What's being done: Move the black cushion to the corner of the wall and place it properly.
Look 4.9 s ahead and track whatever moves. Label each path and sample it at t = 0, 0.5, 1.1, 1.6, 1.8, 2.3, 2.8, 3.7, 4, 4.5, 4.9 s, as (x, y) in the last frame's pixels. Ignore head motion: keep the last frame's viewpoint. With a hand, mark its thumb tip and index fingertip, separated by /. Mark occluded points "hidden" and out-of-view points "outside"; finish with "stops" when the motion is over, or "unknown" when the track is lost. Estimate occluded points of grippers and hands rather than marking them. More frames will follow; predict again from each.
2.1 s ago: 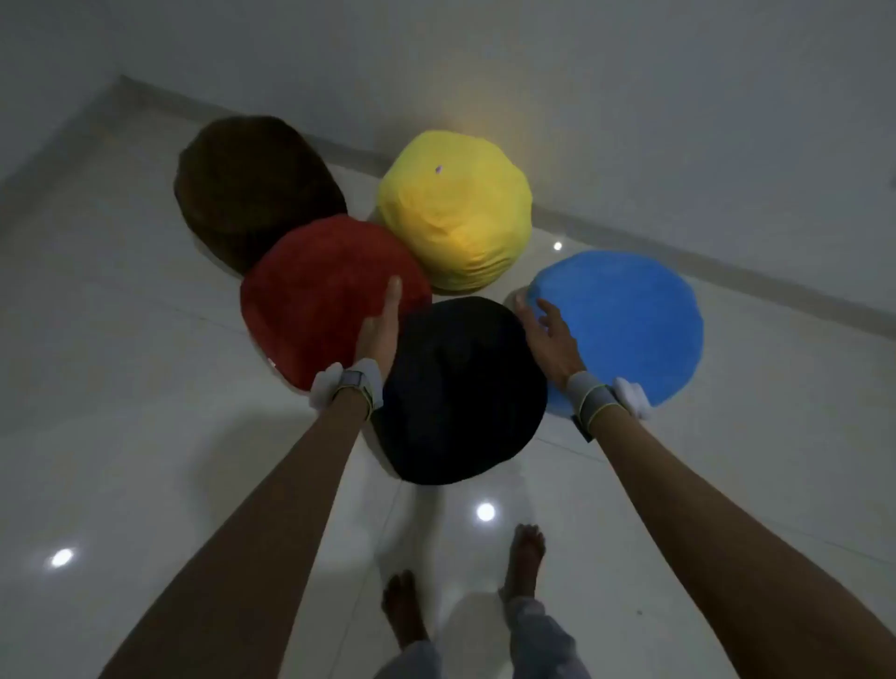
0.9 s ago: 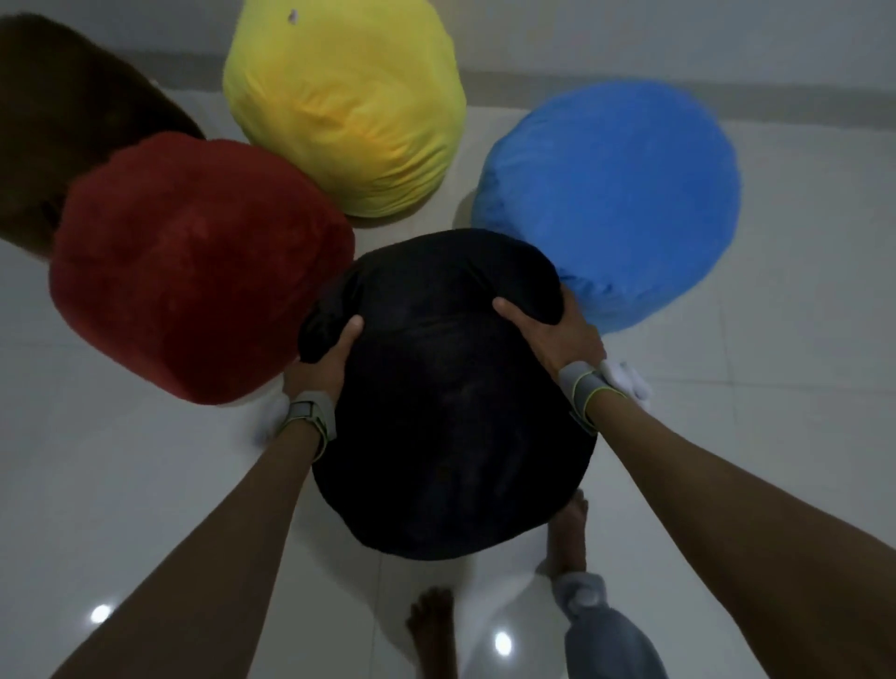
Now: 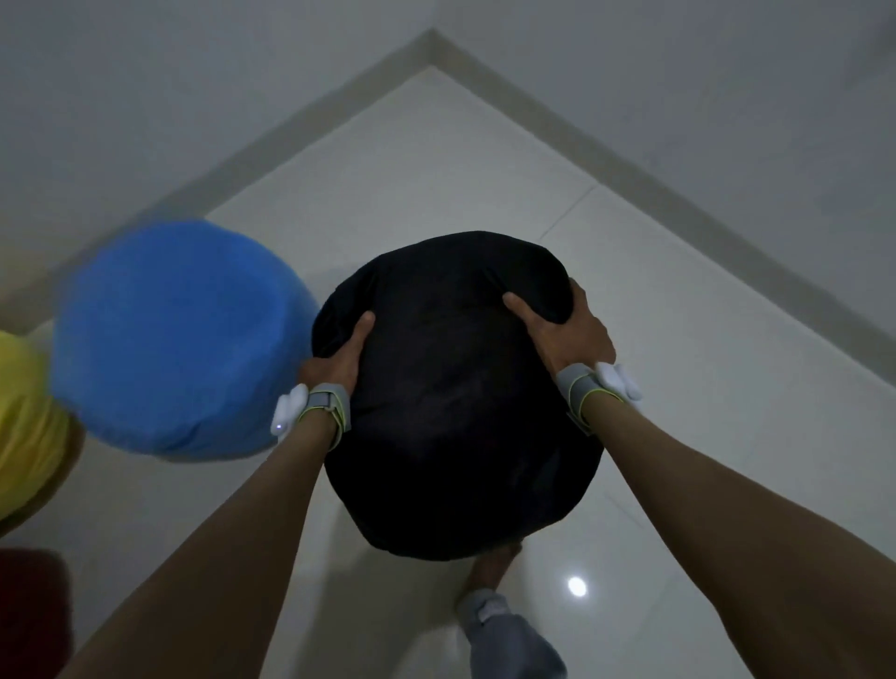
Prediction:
black round cushion: (452, 395) (489, 203) (449, 60) (440, 56) (437, 67) (438, 72) (436, 83) stops
left hand: (371, 307)/(331, 357) (430, 73)/(382, 145) outside outside outside/(358, 6) outside (425, 2)/outside (416, 9)/(389, 2) (426, 26)/(396, 20) (404, 50)/(364, 39) (396, 89)/(347, 82)
right hand: (509, 285)/(561, 269) (559, 45)/(603, 65) outside outside outside outside outside (442, 5)/outside (430, 16)/outside (425, 37)/(443, 11) (425, 70)/(439, 36)

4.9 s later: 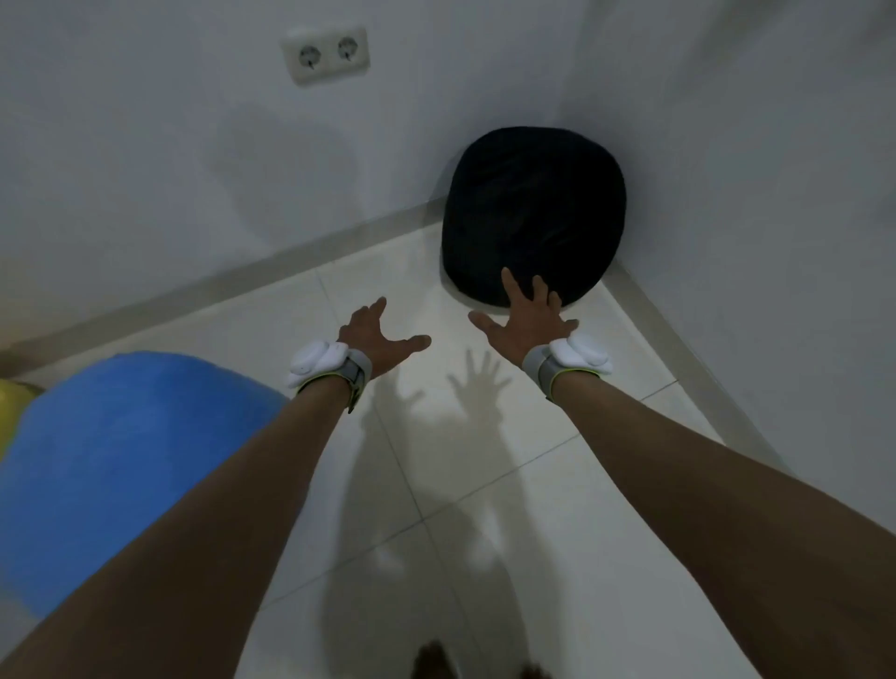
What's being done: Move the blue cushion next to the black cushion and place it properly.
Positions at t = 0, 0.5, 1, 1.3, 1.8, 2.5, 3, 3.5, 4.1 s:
blue round cushion: (126, 469) (126, 469) (126, 469) (126, 469) (126, 469) (212, 455) (341, 404) (569, 379) (628, 342)
left hand: (426, 335)/(380, 296) (407, 426)/(349, 379) (301, 478)/(231, 438) (100, 534)/(29, 516) (18, 501)/outside (80, 466)/(8, 514) (249, 358)/(196, 373) (574, 296)/(487, 285) (657, 263)/(588, 241)
right hand: (473, 312)/(507, 268) (480, 390)/(515, 331) (378, 433)/(411, 361) (195, 477)/(231, 395) (101, 459)/(143, 396) (130, 423)/(202, 369) (324, 342)/(398, 315) (659, 313)/(732, 317) (727, 290)/(788, 320)

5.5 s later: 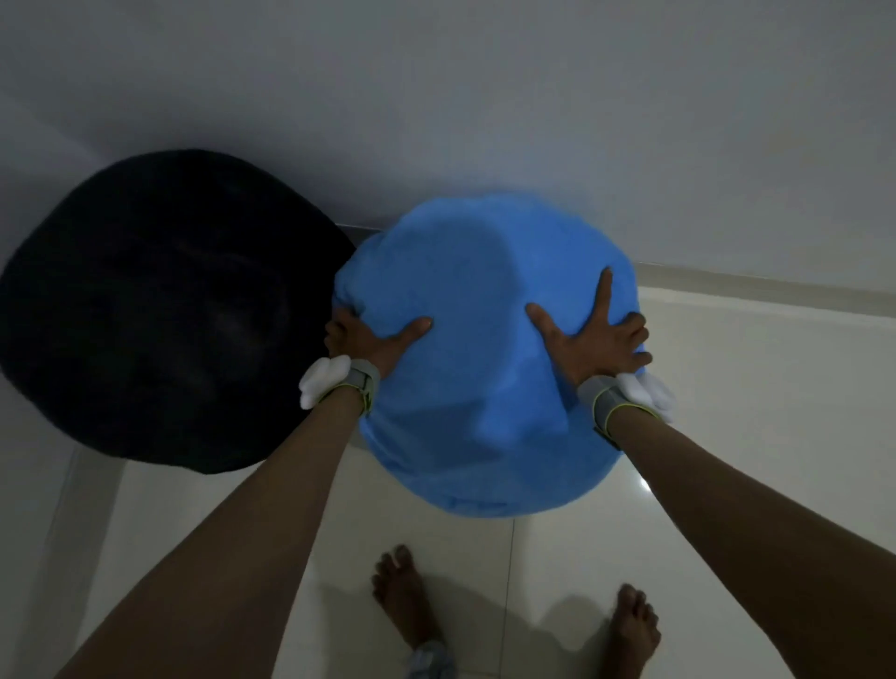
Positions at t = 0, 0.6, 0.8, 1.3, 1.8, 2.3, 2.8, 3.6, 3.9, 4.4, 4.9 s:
black round cushion: (174, 311) (174, 311) (174, 311) (174, 311) (205, 300) (152, 335) (185, 330) (184, 332) (180, 327) (150, 310) (149, 326)
blue round cushion: (486, 356) (512, 359) stops
left hand: (433, 320)/(339, 304) (365, 339)/(289, 315) (229, 358)/(153, 375) (11, 332)/(10, 387) outside/(62, 352) outside/(18, 288) (26, 415)/(48, 447) (43, 425)/(71, 440) (13, 364)/(55, 383) outside (107, 323)/(48, 279)
right hand: (533, 305)/(610, 271) (467, 313)/(502, 257) (339, 317)/(370, 252) (105, 324)/(167, 245) (112, 309)/(173, 242) (40, 252)/(118, 206) (82, 297)/(168, 225) (221, 263)/(257, 224) (172, 265)/(267, 220) (187, 222)/(248, 197) (126, 278)/(154, 221)

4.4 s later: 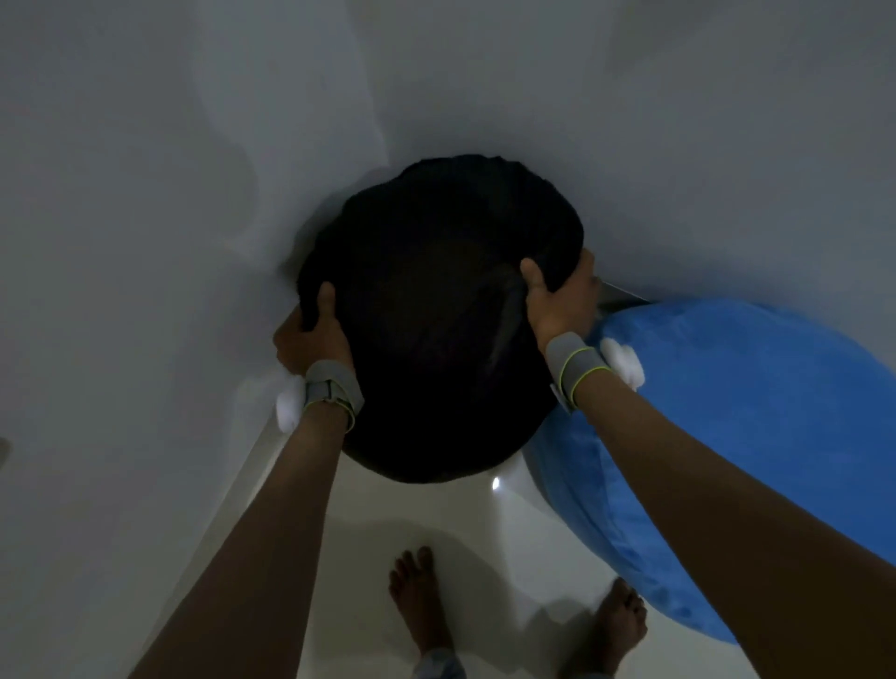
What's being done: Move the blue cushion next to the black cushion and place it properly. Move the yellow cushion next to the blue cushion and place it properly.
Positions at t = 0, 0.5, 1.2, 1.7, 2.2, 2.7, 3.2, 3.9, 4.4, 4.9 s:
black round cushion: (441, 319) (447, 337) (436, 314) (426, 328) stops
left hand: (325, 287)/(326, 311) (440, 333)/(400, 278) (423, 302)/(395, 261) (428, 295)/(392, 243) (670, 331)/(626, 250) (757, 466)/(739, 395) (677, 417)/(658, 360) (751, 354)/(671, 279) outside unknown
right hand: (527, 260)/(575, 247) (460, 295)/(492, 248) (432, 276)/(459, 240) (446, 259)/(477, 217) (692, 315)/(737, 267) (802, 437)/(837, 402) (711, 405)/(729, 371) (869, 332)/(870, 277) (506, 552)/(485, 417) unknown

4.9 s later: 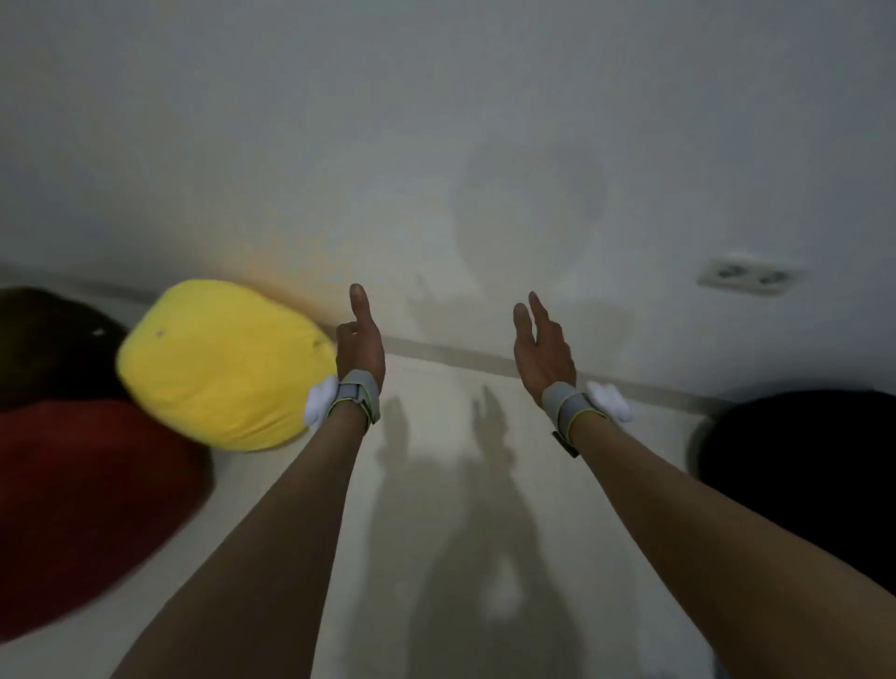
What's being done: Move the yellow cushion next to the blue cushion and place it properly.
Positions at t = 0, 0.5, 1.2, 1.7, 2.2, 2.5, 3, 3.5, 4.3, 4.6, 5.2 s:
yellow round cushion: (228, 364) (228, 364) (228, 364) (228, 364) (231, 351) (252, 340) (346, 359) (518, 495) outside outside outside
left hand: (355, 287)/(376, 332) outside (61, 344)/(94, 358) (105, 310)/(118, 343) (157, 318)/(150, 364) (201, 301)/(187, 330) (315, 284)/(305, 310) (545, 388)/(504, 375) outside outside unknown
right hand: (520, 306)/(531, 291) (176, 331)/(210, 330) (190, 279)/(215, 284) (212, 267)/(241, 266) (212, 295)/(257, 292) (254, 280)/(274, 293) (378, 290)/(394, 320) (632, 468)/(628, 509) unknown

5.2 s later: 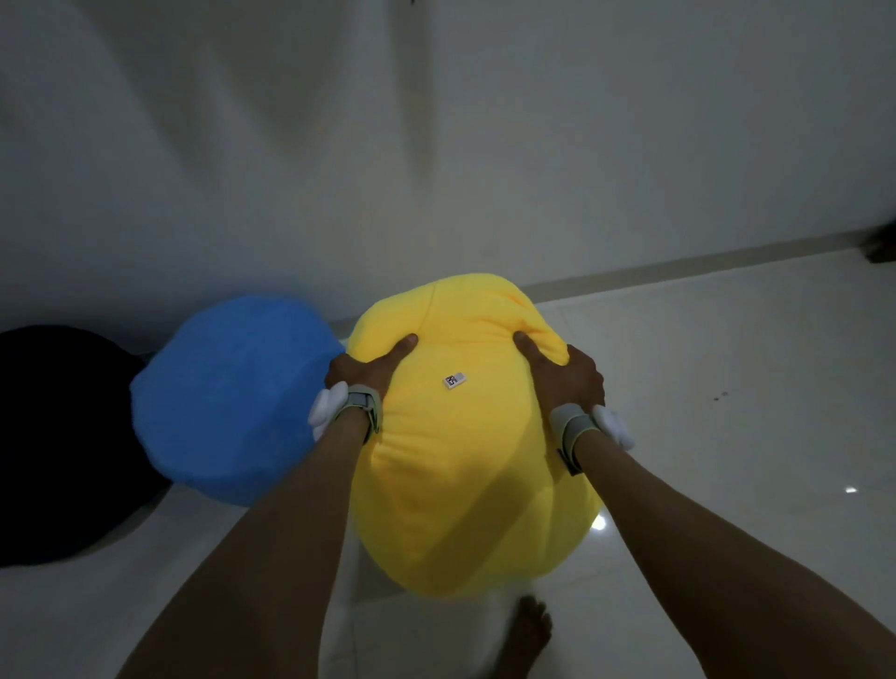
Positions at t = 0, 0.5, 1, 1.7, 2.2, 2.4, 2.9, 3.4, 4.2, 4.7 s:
yellow round cushion: (469, 434) (505, 342) (482, 334) (460, 330) (454, 336) (456, 339) (471, 327) (451, 338) (443, 319) (436, 340)
left hand: (413, 331)/(356, 354) (463, 270)/(410, 301) (441, 299)/(402, 307) (452, 285)/(395, 290) (426, 281)/(383, 294) (421, 284)/(382, 295) (413, 269)/(401, 293) (399, 315)/(364, 352) (436, 305)/(406, 277) (428, 333)/(403, 307)
right hand: (522, 324)/(537, 368) (542, 261)/(557, 294) (502, 291)/(524, 302) (476, 296)/(481, 299) (528, 311)/(548, 322) (527, 317)/(549, 339) (523, 281)/(538, 311) (489, 290)/(517, 302) (442, 296)/(451, 273) (430, 326)/(434, 305)

